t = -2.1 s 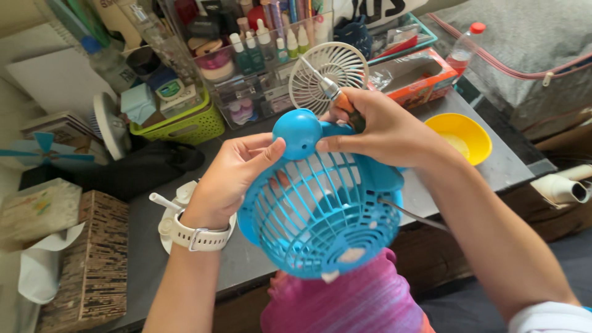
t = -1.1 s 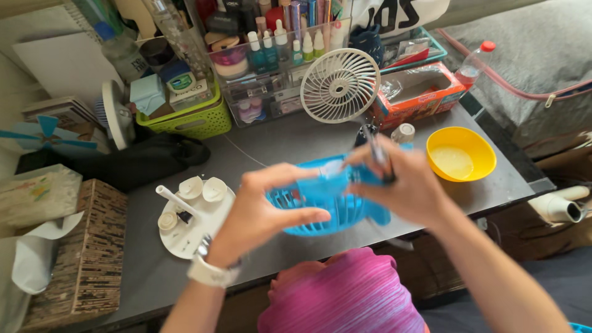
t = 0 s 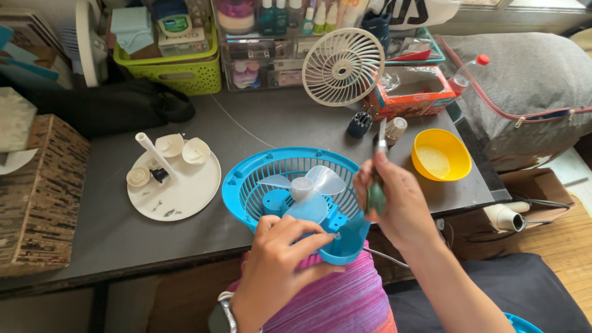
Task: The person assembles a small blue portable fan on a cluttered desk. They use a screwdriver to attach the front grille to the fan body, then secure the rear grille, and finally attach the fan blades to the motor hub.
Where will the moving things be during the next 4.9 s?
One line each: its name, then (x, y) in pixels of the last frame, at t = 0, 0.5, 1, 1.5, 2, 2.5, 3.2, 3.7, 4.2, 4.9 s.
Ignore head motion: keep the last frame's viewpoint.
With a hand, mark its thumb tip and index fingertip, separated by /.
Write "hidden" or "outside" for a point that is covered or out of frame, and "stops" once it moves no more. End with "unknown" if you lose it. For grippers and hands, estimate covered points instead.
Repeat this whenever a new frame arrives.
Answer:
blue portable fan: (298, 198) (298, 197) (299, 198) (303, 198) (304, 201) (304, 201) (304, 201) (307, 177) (303, 130) (295, 135)
green and orange handled screwdriver: (379, 166) (352, 174) (353, 177) (348, 183) (397, 167) (429, 186) (441, 179) (391, 138) (369, 164) (359, 175)
left hand: (340, 272)/(332, 240) (340, 271)/(331, 240) (341, 272)/(333, 239) (342, 273)/(335, 240) (330, 325)/(341, 299) (239, 277)/(238, 268) (168, 201)/(166, 195) (257, 193)/(260, 203) (234, 93)/(235, 99) (271, 198)/(291, 193)
right hand: (377, 158)/(362, 180) (343, 175)/(340, 191) (339, 184)/(340, 196) (337, 190)/(337, 195) (402, 152)/(390, 173) (432, 179)/(421, 198) (436, 174)/(426, 186) (371, 146)/(378, 148) (346, 164)/(362, 174) (361, 165)/(349, 176)

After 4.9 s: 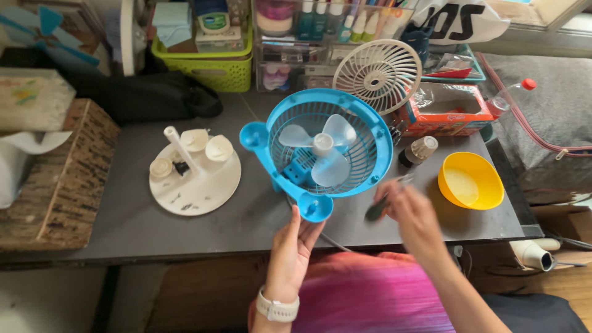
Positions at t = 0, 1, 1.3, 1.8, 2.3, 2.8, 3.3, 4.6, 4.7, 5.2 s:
blue portable fan: (324, 148) (314, 155) (311, 155) (322, 158) (350, 132) (351, 137) (351, 138) (344, 134) (341, 133) (339, 137)
green and orange handled screwdriver: (388, 197) (322, 190) (363, 164) (410, 235) (385, 247) (350, 192) (349, 188) stops
left hand: (293, 211)/(313, 207) (288, 213)/(310, 209) (287, 212)/(306, 210) (334, 239)/(296, 215) (364, 197)/(354, 150) (366, 165)/(348, 138) (358, 151)/(345, 133) (356, 169)/(341, 147) stops
right hand: (392, 188)/(377, 197) (311, 193)/(317, 189) (352, 167)/(350, 177) (411, 237)/(397, 236) (388, 245)/(373, 235) (354, 197)/(342, 191) (353, 194)/(343, 188) (346, 190)/(342, 187) stops

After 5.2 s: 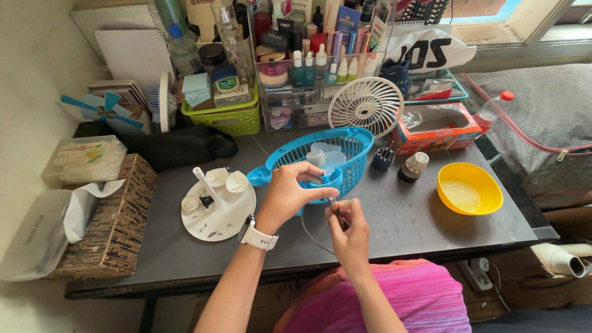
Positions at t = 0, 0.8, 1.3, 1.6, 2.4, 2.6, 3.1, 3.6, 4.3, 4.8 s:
blue portable fan: (320, 166) (318, 165) (319, 165) (318, 167) (318, 166) (319, 166) (317, 167) (319, 168) (322, 175) (317, 189)
green and orange handled screwdriver: (335, 207) (333, 206) (334, 206) (332, 208) (336, 213) (341, 211) (342, 213) (343, 215) (375, 238) (337, 236)
left hand: (334, 195)/(322, 175) (334, 192)/(321, 173) (332, 193)/(322, 175) (333, 195)/(321, 175) (336, 200)/(323, 182) (336, 203)/(323, 184) (337, 203)/(326, 184) (338, 203)/(326, 185) (338, 231)/(327, 211) (316, 259)/(286, 245)
right hand: (331, 210)/(336, 210) (331, 213)/(331, 204) (330, 208)/(332, 204) (331, 207)/(333, 198) (336, 212)/(333, 206) (331, 210)/(336, 205) (332, 207)/(337, 205) (331, 209)/(334, 204) (374, 229)/(380, 220) (323, 243)/(324, 233)

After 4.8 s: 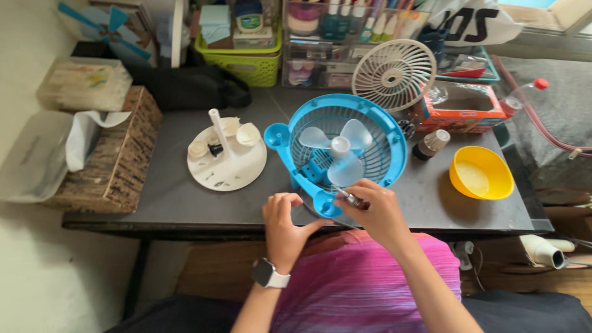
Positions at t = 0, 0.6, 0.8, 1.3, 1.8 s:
green and orange handled screwdriver: (354, 200) (329, 202) (328, 203) (384, 185) (348, 180)
left hand: (329, 220)/(301, 201) (310, 208)/(326, 208) (307, 207)/(324, 208) (310, 206)/(327, 206) (313, 205)/(330, 207)
right hand: (339, 204)/(341, 195) (338, 209)/(327, 199) (338, 210)/(326, 200) (390, 159)/(390, 187) (337, 164)/(349, 190)

